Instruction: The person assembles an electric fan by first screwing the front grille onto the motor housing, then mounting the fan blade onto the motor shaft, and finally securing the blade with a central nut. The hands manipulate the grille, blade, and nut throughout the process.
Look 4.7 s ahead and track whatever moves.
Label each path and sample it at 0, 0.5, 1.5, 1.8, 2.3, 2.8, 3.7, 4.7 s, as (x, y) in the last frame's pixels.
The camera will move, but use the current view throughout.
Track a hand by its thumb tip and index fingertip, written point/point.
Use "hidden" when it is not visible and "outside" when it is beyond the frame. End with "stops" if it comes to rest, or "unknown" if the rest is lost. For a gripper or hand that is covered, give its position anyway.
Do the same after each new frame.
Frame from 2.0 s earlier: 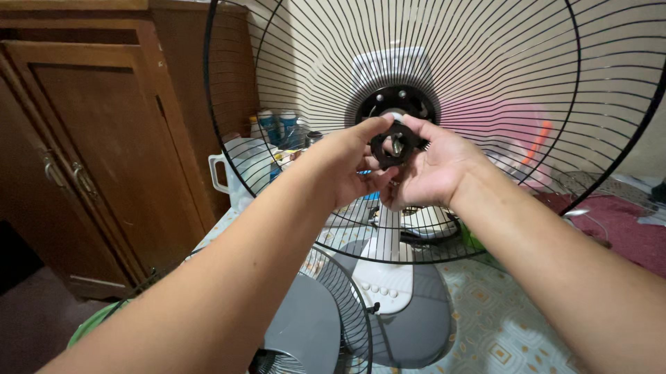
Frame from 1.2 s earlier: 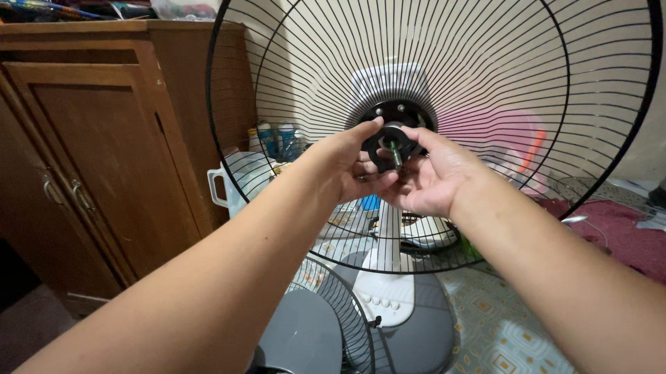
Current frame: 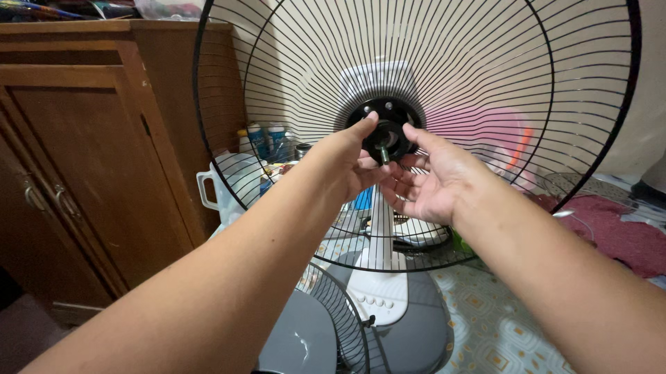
black wire rear fan grille: (385, 112) (387, 110) (400, 114) (412, 119) (413, 119) (412, 117) (405, 135) (395, 115)
black plastic locking nut: (387, 140) (389, 136) (396, 166) (421, 167) (429, 173) (430, 172) (424, 172) (423, 173)
left hand: (372, 111)/(373, 144) (358, 108)/(370, 153) (364, 111)/(379, 142) (373, 124)/(407, 136) (375, 120)/(414, 150) (364, 109)/(400, 133) (268, 228)/(246, 215) (256, 92)/(259, 90)
right hand: (408, 129)/(398, 157) (410, 120)/(395, 145) (401, 145)/(399, 155) (409, 141)/(412, 155) (409, 147)/(421, 163) (405, 150)/(416, 165) (412, 142)/(422, 161) (408, 140)/(421, 161)

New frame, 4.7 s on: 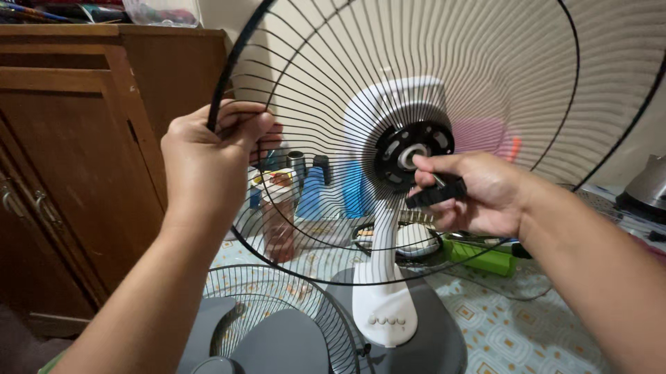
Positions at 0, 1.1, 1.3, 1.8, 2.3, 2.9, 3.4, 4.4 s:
black plastic locking nut: (436, 193) (431, 199) (431, 198) (451, 196) (446, 186) (437, 171) (430, 159) (415, 156)
left hand: (266, 111)/(269, 109) (265, 90)/(264, 87) (264, 91)/(265, 88) (269, 87)/(270, 86) (273, 81)/(275, 83) (271, 84)/(274, 84) stops
right hand: (420, 159)/(434, 181) (413, 165)/(428, 188) (413, 162)/(430, 185) (459, 143)/(422, 180) (454, 172)/(437, 169) (421, 202)/(448, 157) (406, 177)/(455, 148) (395, 176)/(444, 143)

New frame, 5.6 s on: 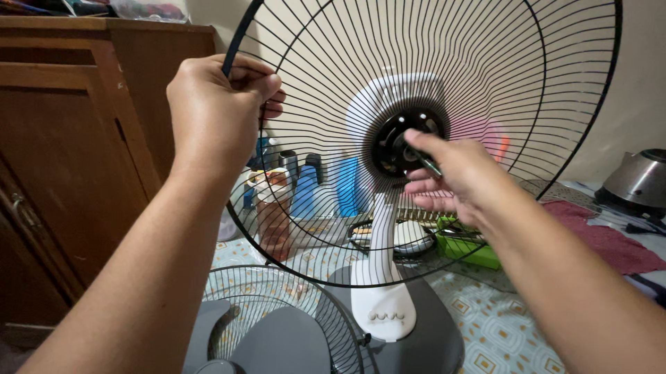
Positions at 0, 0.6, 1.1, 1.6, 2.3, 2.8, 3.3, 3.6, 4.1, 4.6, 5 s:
right hand: (411, 137)/(414, 161) (445, 132)/(414, 170) (442, 158)/(429, 172) (401, 163)/(439, 159) (400, 190)/(442, 181) (406, 197)/(436, 170) (404, 187)/(439, 181) (400, 177)/(438, 147) (406, 179)/(442, 155) (410, 175)/(431, 174) (409, 173)/(441, 142)

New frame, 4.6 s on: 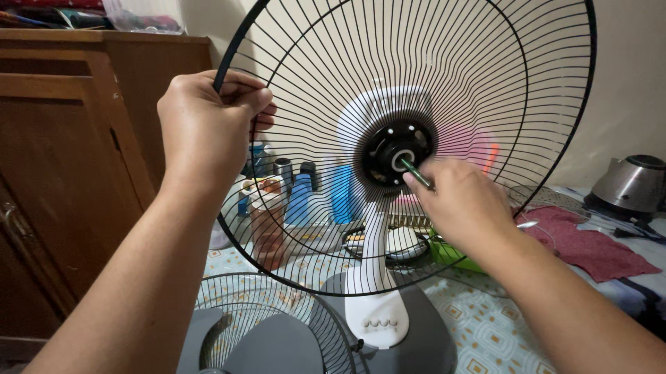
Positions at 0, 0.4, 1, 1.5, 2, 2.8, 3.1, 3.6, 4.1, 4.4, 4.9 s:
right hand: (401, 181)/(421, 180) (399, 179)/(430, 149) (400, 126)/(427, 177) (421, 167)/(385, 169) (420, 138)/(418, 174) (423, 141)/(394, 189) (402, 165)/(382, 157) (409, 136)/(407, 183) (404, 179)/(385, 186) (410, 136)/(420, 178) (418, 165)/(381, 168)

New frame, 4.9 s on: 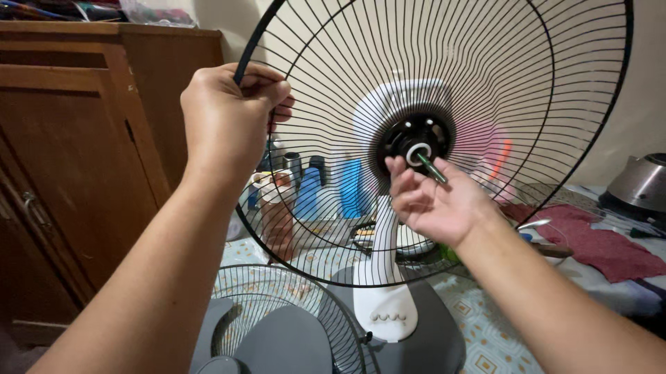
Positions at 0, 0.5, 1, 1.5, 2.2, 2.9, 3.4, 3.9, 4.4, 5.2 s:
left hand: (287, 81)/(289, 83) (287, 81)/(288, 83) (287, 79)/(288, 81) (286, 81)/(289, 83) (281, 80)/(238, 28) (390, 151)/(430, 177) (389, 150)/(415, 169) (400, 145)/(424, 159) (403, 140)/(419, 168) (387, 135)/(395, 172)
right hand: (434, 161)/(396, 163) (430, 134)/(443, 174) (432, 160)/(394, 164) (423, 132)/(430, 171) (445, 142)/(409, 181) (396, 142)/(446, 164) (399, 143)/(439, 143) (404, 137)/(440, 144) (442, 135)/(427, 175) (437, 142)/(415, 173)

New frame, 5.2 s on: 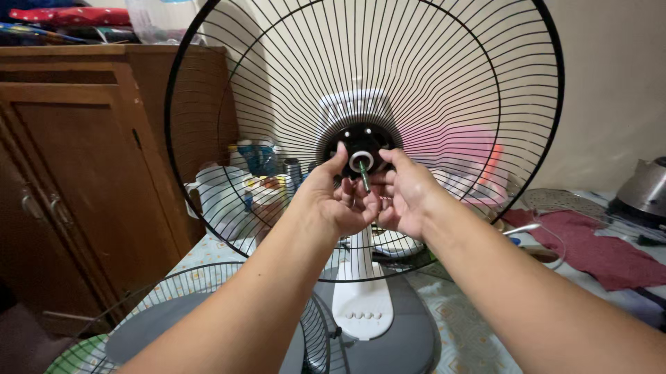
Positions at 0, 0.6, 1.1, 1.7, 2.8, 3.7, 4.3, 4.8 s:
left hand: (338, 144)/(346, 178) (354, 138)/(349, 169) (344, 158)/(374, 185) (370, 161)/(357, 175) (360, 158)/(337, 152) (365, 168)/(362, 179) (354, 168)/(334, 166) (360, 162)/(339, 160)
right hand: (385, 150)/(366, 179) (385, 172)/(356, 182) (363, 149)/(394, 176) (362, 141)/(389, 178) (381, 164)/(361, 189) (355, 143)/(381, 188) (374, 146)/(359, 190) (383, 153)/(359, 191)

